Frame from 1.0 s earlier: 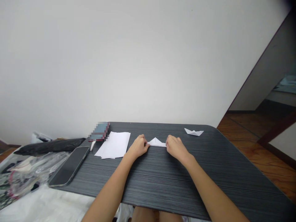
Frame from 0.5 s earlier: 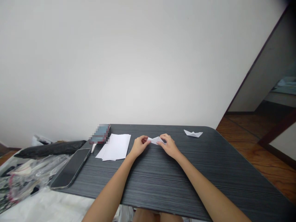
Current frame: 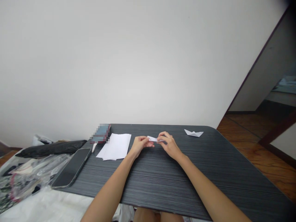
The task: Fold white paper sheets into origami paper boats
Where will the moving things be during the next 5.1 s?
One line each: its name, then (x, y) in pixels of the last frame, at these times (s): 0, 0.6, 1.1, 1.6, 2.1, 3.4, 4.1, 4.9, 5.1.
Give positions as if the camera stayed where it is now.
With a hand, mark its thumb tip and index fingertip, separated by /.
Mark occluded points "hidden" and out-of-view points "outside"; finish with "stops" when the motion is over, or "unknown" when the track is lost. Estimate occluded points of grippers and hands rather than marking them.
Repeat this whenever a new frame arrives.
folded white paper: (154, 139) (156, 141) (158, 143) (158, 135) (156, 141) (159, 140) (162, 137) (160, 136) (159, 137)
left hand: (151, 138)/(152, 140) (150, 138)/(151, 139) (150, 139)/(151, 138) (149, 137)/(150, 137) (149, 142)/(150, 145) (158, 145)/(155, 141) (159, 140)/(159, 143) (159, 137)/(158, 135) (162, 139)/(158, 132)
right hand: (159, 142)/(157, 142) (166, 138)/(162, 137) (165, 140)/(164, 139) (165, 136)/(165, 136) (165, 141)/(163, 143) (166, 139)/(166, 141) (160, 140)/(159, 143) (163, 139)/(159, 136) (163, 139)/(160, 131)

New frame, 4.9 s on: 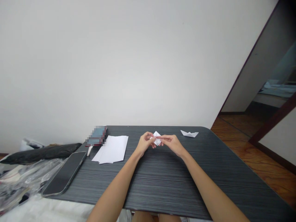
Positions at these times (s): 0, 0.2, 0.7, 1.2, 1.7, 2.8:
folded white paper: (157, 138) (156, 138) (155, 139) (157, 141) (157, 145) (159, 144)
left hand: (156, 138)/(155, 136) (159, 140)/(155, 134) (158, 140)/(157, 140) (159, 142)/(160, 141) (157, 138)/(158, 144) (158, 147)/(160, 142)
right hand: (160, 140)/(156, 137) (160, 140)/(157, 132) (160, 142)/(155, 136) (161, 140)/(155, 137) (160, 141)/(157, 142) (162, 141)/(164, 141)

